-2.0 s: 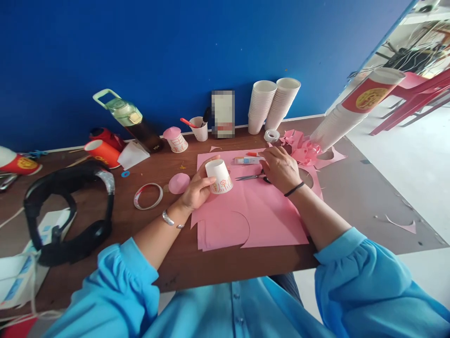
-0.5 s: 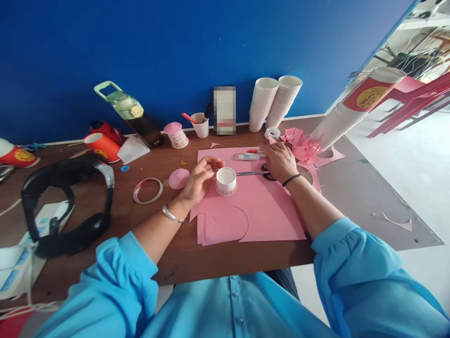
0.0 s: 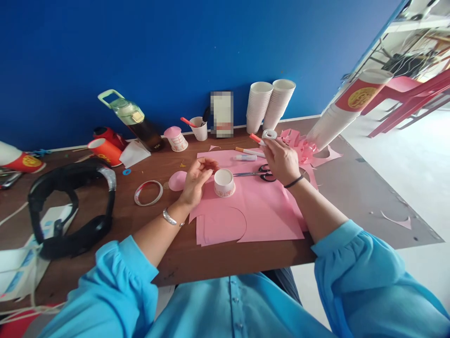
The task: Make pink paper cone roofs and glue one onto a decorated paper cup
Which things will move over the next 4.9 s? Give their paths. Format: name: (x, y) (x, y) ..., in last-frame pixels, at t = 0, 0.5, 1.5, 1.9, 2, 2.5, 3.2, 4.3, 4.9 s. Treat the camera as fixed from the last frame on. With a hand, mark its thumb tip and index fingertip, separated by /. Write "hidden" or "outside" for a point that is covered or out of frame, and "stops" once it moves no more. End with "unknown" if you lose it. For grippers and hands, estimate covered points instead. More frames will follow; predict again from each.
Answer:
white paper cup with printed pattern: (224, 183) (224, 183) (225, 185) (241, 163) (244, 161) (225, 179) (223, 178) (228, 178) (231, 179)
white marker with red end: (265, 145) (235, 177) (235, 164) (262, 141) (266, 139) (259, 161) (264, 187) (257, 195) (253, 200)
red marker cap: (255, 139) (222, 174) (214, 174) (219, 176) (219, 176) hidden hidden hidden hidden
left hand: (213, 171)/(213, 162) (226, 174)/(227, 172) (219, 176)/(223, 175) (209, 172)/(213, 161) (211, 172)/(211, 159) (233, 191)/(232, 170) (234, 192)/(231, 170) (243, 192)/(234, 171) (245, 194)/(235, 173)
right hand: (261, 148)/(256, 147) (233, 179)/(231, 184) (223, 193)/(222, 169) (240, 171)/(245, 147) (241, 170)/(247, 145) (255, 160)/(248, 144) (252, 193)/(245, 186) (243, 186)/(240, 186) (239, 187)/(237, 188)

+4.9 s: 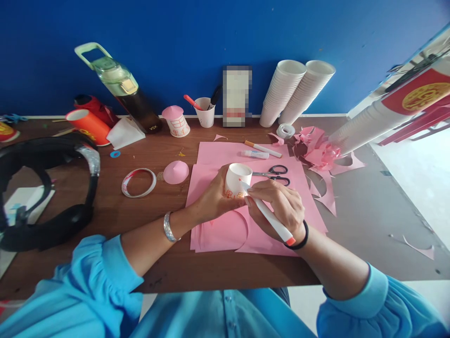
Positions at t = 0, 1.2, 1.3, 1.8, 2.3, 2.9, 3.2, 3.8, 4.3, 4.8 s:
white marker with red end: (269, 216) (277, 202) (277, 203) (277, 204) (275, 210) (261, 228) (256, 223) stops
left hand: (253, 200)/(242, 171) (247, 197)/(241, 171) (246, 198)/(242, 172) (245, 201)/(246, 180) (243, 200)/(244, 180) (248, 201)/(237, 174) (248, 202)/(240, 175) (252, 203)/(240, 175) (249, 199)/(238, 173) (248, 200)/(237, 174)
right hand: (250, 194)/(248, 198) (258, 185)/(255, 187) (258, 186)/(257, 188) (257, 186)/(258, 190) (257, 190)/(256, 198) (243, 206)/(242, 209) (241, 200)/(240, 203) (242, 200)/(240, 201) (239, 202)/(237, 205) (240, 202)/(238, 205)

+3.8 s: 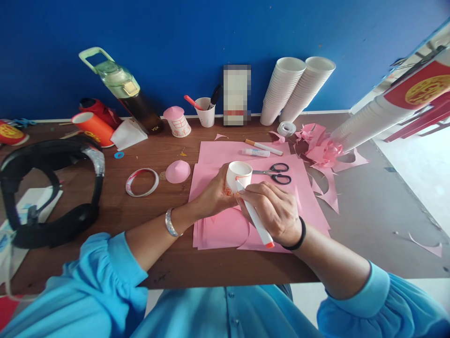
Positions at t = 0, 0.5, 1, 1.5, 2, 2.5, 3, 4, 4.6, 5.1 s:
white marker with red end: (255, 217) (252, 220) (254, 219) (259, 216) (262, 212) (265, 210) (283, 209) (268, 210) (265, 214) (266, 220)
left hand: (252, 200)/(241, 174) (250, 196)/(239, 172) (248, 198)/(238, 172) (245, 194)/(237, 173) (243, 193)/(238, 171) (242, 194)/(238, 171) (242, 194)/(240, 171) (248, 198)/(242, 171) stops
right hand: (242, 198)/(241, 199) (239, 200)/(237, 203) (241, 199)/(238, 202) (245, 197)/(242, 198) (249, 194)/(245, 194) (250, 192)/(247, 193) (261, 188)/(259, 190) (250, 192)/(248, 192) (250, 196)/(243, 196) (247, 200)/(242, 200)

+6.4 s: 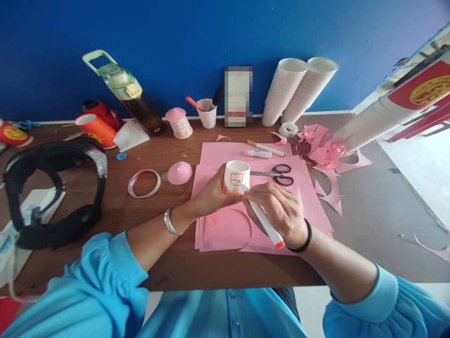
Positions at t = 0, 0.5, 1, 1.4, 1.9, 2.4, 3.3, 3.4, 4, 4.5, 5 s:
white paper cup with printed pattern: (237, 177) (235, 177) (234, 177) (233, 176) (233, 173) (244, 169) (234, 171) (234, 171) (239, 174) (239, 174) (236, 174)
white marker with red end: (262, 218) (267, 211) (269, 206) (276, 206) (271, 174) (270, 171) (289, 207) (284, 219) (267, 214) (264, 211) (270, 206)
left hand: (248, 198)/(241, 172) (248, 196)/(242, 172) (246, 196)/(243, 177) (243, 192)/(239, 169) (232, 181)/(235, 163) (245, 200)/(239, 159) (244, 190)/(242, 167) (244, 191)/(242, 170) (251, 195)/(241, 174) (251, 197)/(240, 176) (243, 194)/(242, 174)
right hand: (248, 199)/(244, 197) (252, 196)/(247, 192) (253, 189)/(249, 189) (258, 190)/(254, 186) (240, 198)/(258, 154) (243, 188)/(255, 158) (266, 204)/(261, 176) (261, 205)/(254, 190) (252, 200)/(251, 198) (252, 198)/(249, 196) (259, 193)/(255, 192)

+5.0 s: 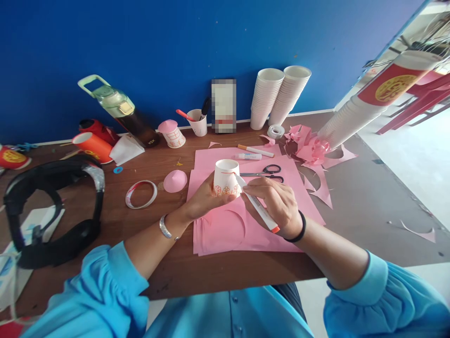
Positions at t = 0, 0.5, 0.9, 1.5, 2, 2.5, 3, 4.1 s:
white marker with red end: (258, 205) (260, 206) (261, 204) (259, 208) (259, 209) (258, 213) (251, 216) (248, 212)
left hand: (235, 196)/(234, 178) (232, 201)/(238, 187) (232, 200)/(240, 189) (227, 202)/(239, 190) (229, 200)/(238, 191) (230, 197)/(237, 187) (241, 196)/(232, 176) (243, 197)/(232, 178)
right hand: (248, 194)/(242, 193) (247, 195)/(244, 193) (248, 194)/(245, 193) (246, 197)/(243, 195) (247, 198)/(242, 196) (245, 200)/(243, 202) (240, 202)/(234, 202) (239, 201)/(231, 196)

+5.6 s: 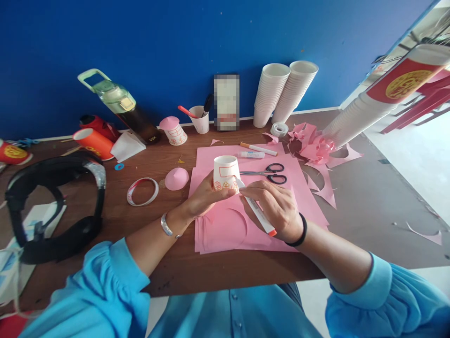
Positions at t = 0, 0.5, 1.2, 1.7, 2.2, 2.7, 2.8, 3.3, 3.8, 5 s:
white marker with red end: (256, 207) (257, 205) (261, 209) (252, 216) (253, 212) (258, 205) (258, 204) (259, 202) (263, 207) (258, 211)
right hand: (246, 197)/(237, 193) (248, 196)/(239, 192) (248, 196)/(242, 192) (242, 203)/(234, 201) (242, 201)/(236, 197) (248, 195)/(241, 191) (249, 195)/(241, 189) (249, 192)/(242, 188) (250, 195)/(244, 191) (246, 199)/(239, 197)

